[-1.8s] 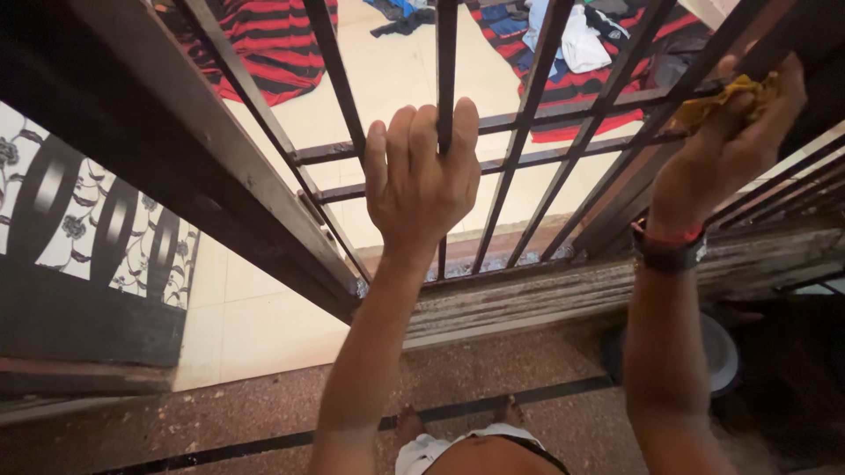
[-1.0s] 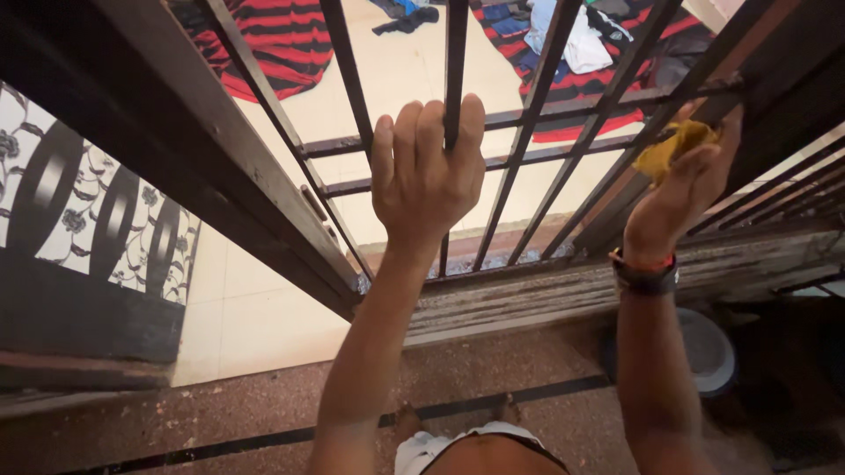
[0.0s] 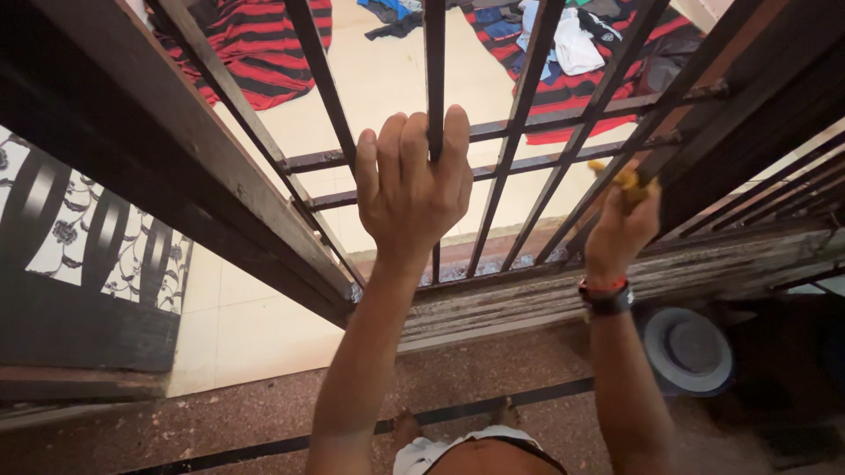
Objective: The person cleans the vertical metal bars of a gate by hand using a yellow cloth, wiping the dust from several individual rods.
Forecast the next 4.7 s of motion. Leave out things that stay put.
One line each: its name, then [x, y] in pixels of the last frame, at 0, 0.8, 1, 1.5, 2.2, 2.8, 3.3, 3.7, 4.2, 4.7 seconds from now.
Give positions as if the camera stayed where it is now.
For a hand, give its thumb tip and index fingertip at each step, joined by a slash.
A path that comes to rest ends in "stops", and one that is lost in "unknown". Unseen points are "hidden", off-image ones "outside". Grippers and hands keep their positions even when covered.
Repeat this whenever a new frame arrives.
yellow cloth: [629, 183] [606, 205] [578, 249] [588, 206] [580, 186] [541, 250] [559, 223] [545, 239] [546, 241] [582, 242]
right hand: [619, 187]/[629, 169] [598, 206]/[609, 196] [574, 251]/[587, 233] [562, 200]/[581, 181] [569, 176]/[585, 168] [531, 236]/[545, 237] [547, 194]/[566, 214] [532, 230]/[544, 231] [538, 223]/[545, 224] [588, 239]/[599, 222]

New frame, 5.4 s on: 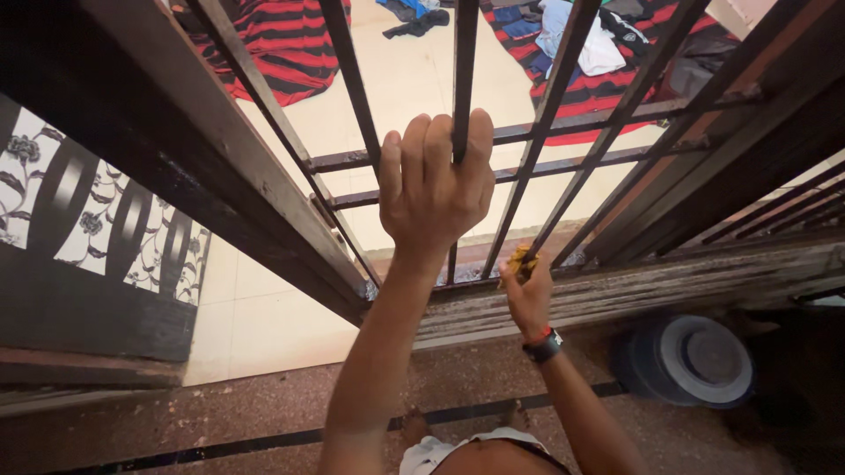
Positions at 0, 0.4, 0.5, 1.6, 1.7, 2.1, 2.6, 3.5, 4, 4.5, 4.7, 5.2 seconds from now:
yellow cloth: [523, 261] [551, 206] [548, 208] [527, 248] [524, 255] [542, 223] [513, 267] [479, 270] [496, 221] [483, 265] [497, 224] [481, 276]
right hand: [503, 263]/[520, 253] [541, 190]/[555, 185] [534, 192]/[549, 190] [511, 244]/[522, 235] [509, 257]/[516, 249] [536, 235]/[548, 205] [518, 265]/[523, 253] [462, 278]/[477, 262] [481, 220]/[494, 201] [469, 265]/[479, 256] [489, 221]/[498, 205] [478, 284]/[484, 264]

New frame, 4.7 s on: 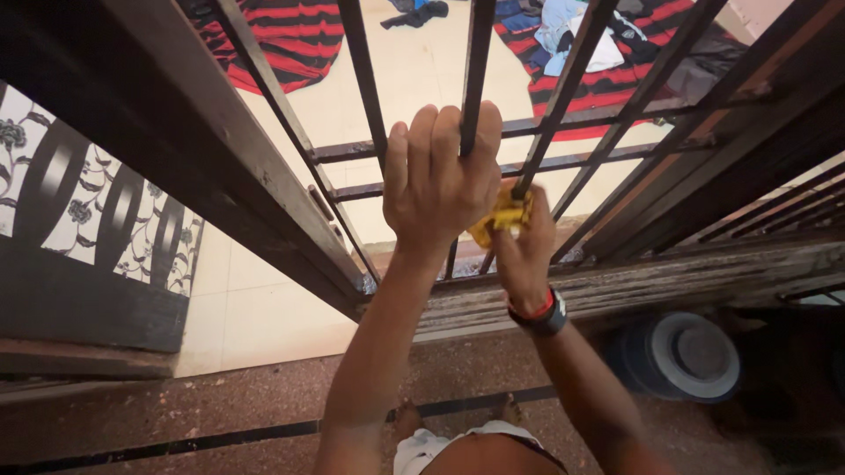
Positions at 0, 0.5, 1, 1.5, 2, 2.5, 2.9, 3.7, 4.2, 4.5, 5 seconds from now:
yellow cloth: [503, 216] [483, 269] [516, 289] [451, 246] [458, 217] [468, 230] [459, 232] [462, 198] [459, 234] [468, 201] [458, 245]
left hand: [462, 134]/[481, 103] [471, 135]/[486, 103] [516, 309]/[497, 272] [459, 256]/[445, 224] [491, 209]/[471, 222] [492, 216]/[471, 222] [485, 225]/[464, 243] [492, 188]/[470, 218] [487, 226]/[463, 245] [501, 197]/[465, 222] [484, 240]/[465, 249]
right hand: [495, 214]/[504, 197] [480, 277]/[487, 257] [518, 291]/[518, 269] [535, 255]/[579, 211] [542, 184]/[558, 192] [543, 178]/[560, 191] [543, 180]/[560, 189] stops

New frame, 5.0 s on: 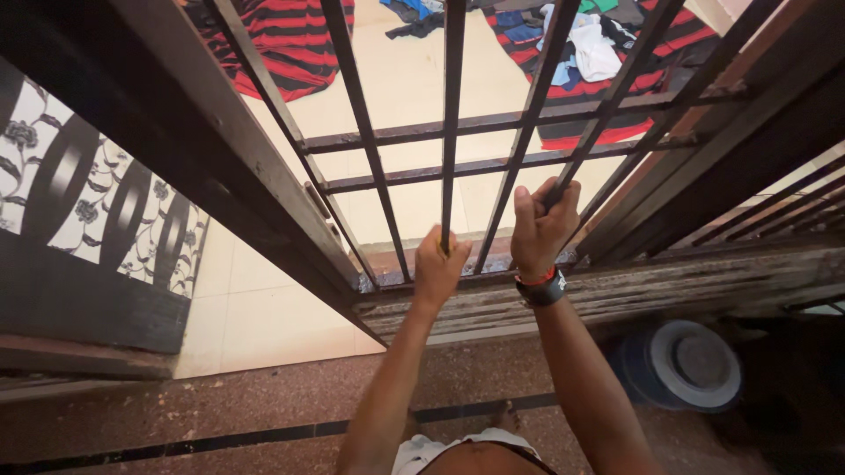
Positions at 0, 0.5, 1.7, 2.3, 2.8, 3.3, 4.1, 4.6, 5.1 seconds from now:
yellow cloth: [445, 245] [444, 226] [443, 256] [445, 234] [444, 214] [444, 261] [444, 256] [452, 204] [445, 262]
left hand: [470, 241]/[452, 249] [474, 217]/[450, 233] [460, 252]/[446, 264] [468, 229]/[451, 248] [474, 207]/[453, 223] [462, 255]/[449, 266] [464, 251]/[448, 266] [486, 191]/[461, 213] [465, 256]/[448, 270]

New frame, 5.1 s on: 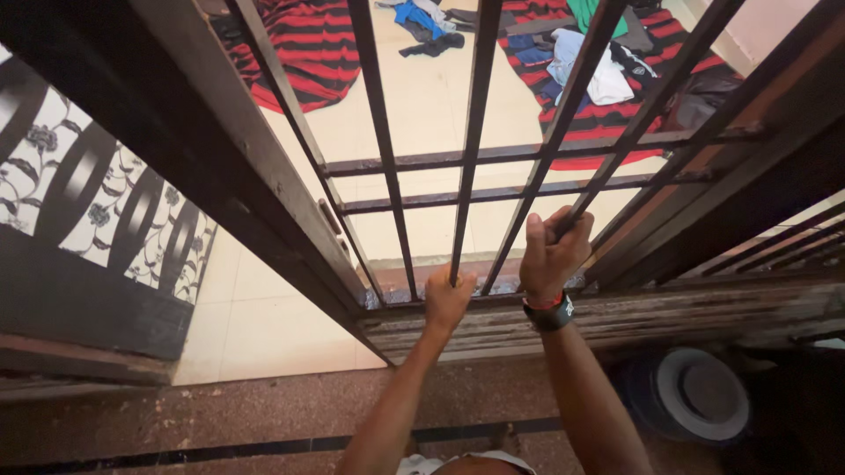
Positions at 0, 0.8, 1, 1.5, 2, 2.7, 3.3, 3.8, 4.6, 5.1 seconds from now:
yellow cloth: [454, 278] [453, 280] [456, 257] [456, 258] [461, 213] [461, 239] [457, 294] [380, 260] [412, 267] [410, 248]
left hand: [474, 273]/[456, 286] [472, 275]/[456, 287] [484, 251]/[463, 262] [478, 254]/[459, 272] [498, 208]/[477, 230] [489, 236]/[469, 243] [462, 278]/[456, 284] [371, 270]/[356, 248] [439, 258]/[421, 263] [437, 240]/[418, 264]

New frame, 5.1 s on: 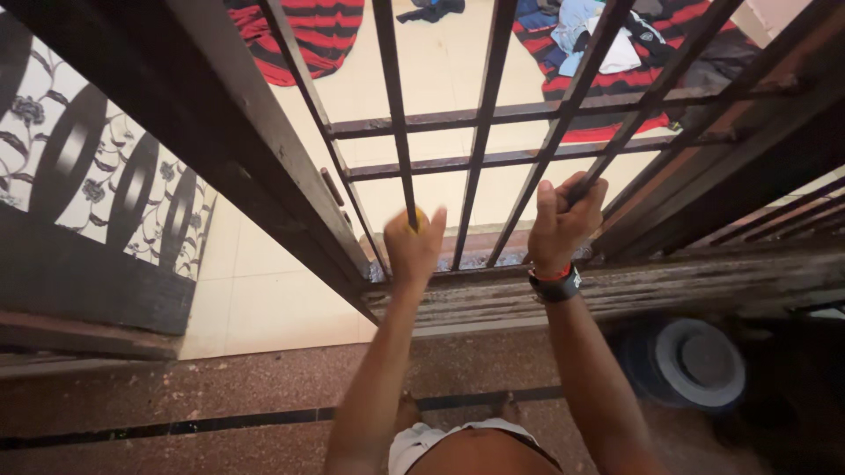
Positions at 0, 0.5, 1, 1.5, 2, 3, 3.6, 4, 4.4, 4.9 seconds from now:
yellow cloth: [416, 220] [416, 210] [418, 247] [413, 194] [420, 252] [414, 244] [412, 215] [419, 256] [408, 202] [414, 232]
left hand: [444, 212]/[424, 236] [449, 208]/[426, 208] [439, 238]/[424, 256] [449, 190]/[427, 195] [439, 246]/[427, 260] [437, 237]/[421, 254] [440, 208]/[420, 233] [436, 250]/[420, 266] [441, 194]/[423, 215] [438, 224]/[421, 248]

